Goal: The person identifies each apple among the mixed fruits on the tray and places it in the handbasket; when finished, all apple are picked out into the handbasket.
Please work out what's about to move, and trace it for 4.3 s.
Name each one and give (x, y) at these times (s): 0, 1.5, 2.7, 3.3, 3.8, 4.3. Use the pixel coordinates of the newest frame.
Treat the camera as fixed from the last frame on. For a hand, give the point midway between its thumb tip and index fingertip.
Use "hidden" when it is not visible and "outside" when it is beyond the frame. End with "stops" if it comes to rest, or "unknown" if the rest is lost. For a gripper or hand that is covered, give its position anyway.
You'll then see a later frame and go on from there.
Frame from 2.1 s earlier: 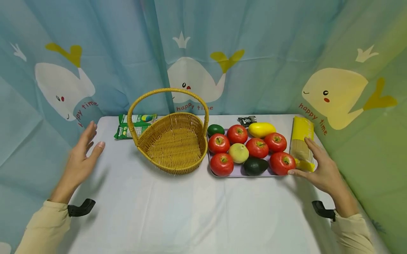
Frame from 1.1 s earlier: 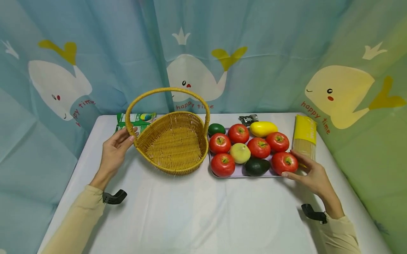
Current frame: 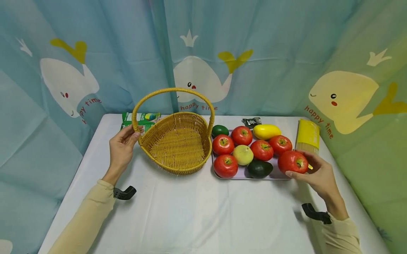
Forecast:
red apple: (293, 163) (225, 143) (183, 136) (177, 131) stops
right hand: (301, 162) (230, 141) (187, 135) (181, 129) stops

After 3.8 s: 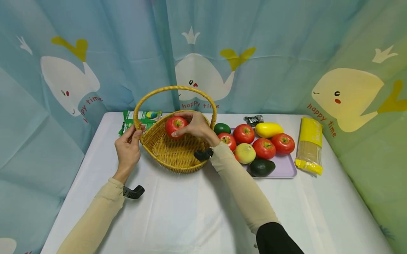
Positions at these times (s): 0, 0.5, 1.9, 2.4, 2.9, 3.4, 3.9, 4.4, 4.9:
right hand: (181, 125) (180, 125) (178, 129) (182, 123) (199, 138) (245, 144) (289, 136) (294, 139) (292, 140)

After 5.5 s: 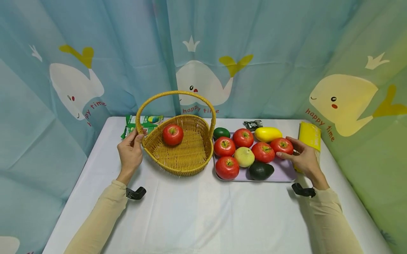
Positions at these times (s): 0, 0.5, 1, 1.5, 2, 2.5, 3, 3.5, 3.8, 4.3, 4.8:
red apple: (282, 148) (288, 145) (286, 144) (280, 141) (267, 139) (247, 141) (228, 144) (205, 140) (196, 136) (190, 128) (189, 127)
right hand: (290, 145) (298, 142) (295, 139) (287, 137) (274, 135) (253, 138) (233, 141) (209, 137) (200, 132) (193, 126) (194, 125)

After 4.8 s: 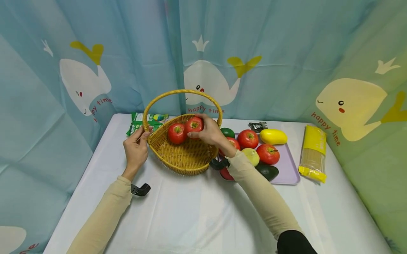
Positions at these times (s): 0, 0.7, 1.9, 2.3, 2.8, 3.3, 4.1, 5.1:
right hand: (199, 124) (200, 123) (198, 129) (199, 127) (198, 127) (215, 144) (274, 144) (276, 151)

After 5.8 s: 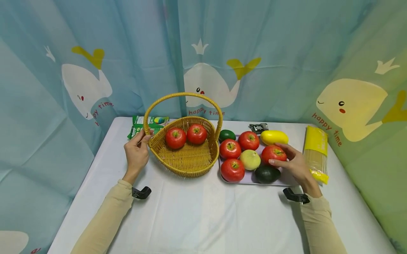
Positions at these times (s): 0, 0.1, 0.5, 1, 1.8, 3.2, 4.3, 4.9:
red apple: (273, 156) (277, 155) (281, 150) (275, 146) (251, 141) (205, 144) (184, 147) (181, 150)
right hand: (281, 151) (283, 150) (288, 145) (280, 143) (255, 138) (208, 142) (189, 145) (184, 149)

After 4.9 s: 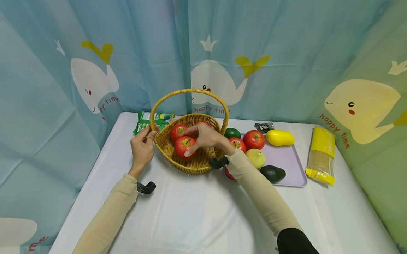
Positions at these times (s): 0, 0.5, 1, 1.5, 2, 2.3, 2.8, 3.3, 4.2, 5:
right hand: (189, 146) (187, 150) (187, 153) (187, 153) (191, 154) (190, 153) (195, 151) (213, 153) (239, 169) (244, 172)

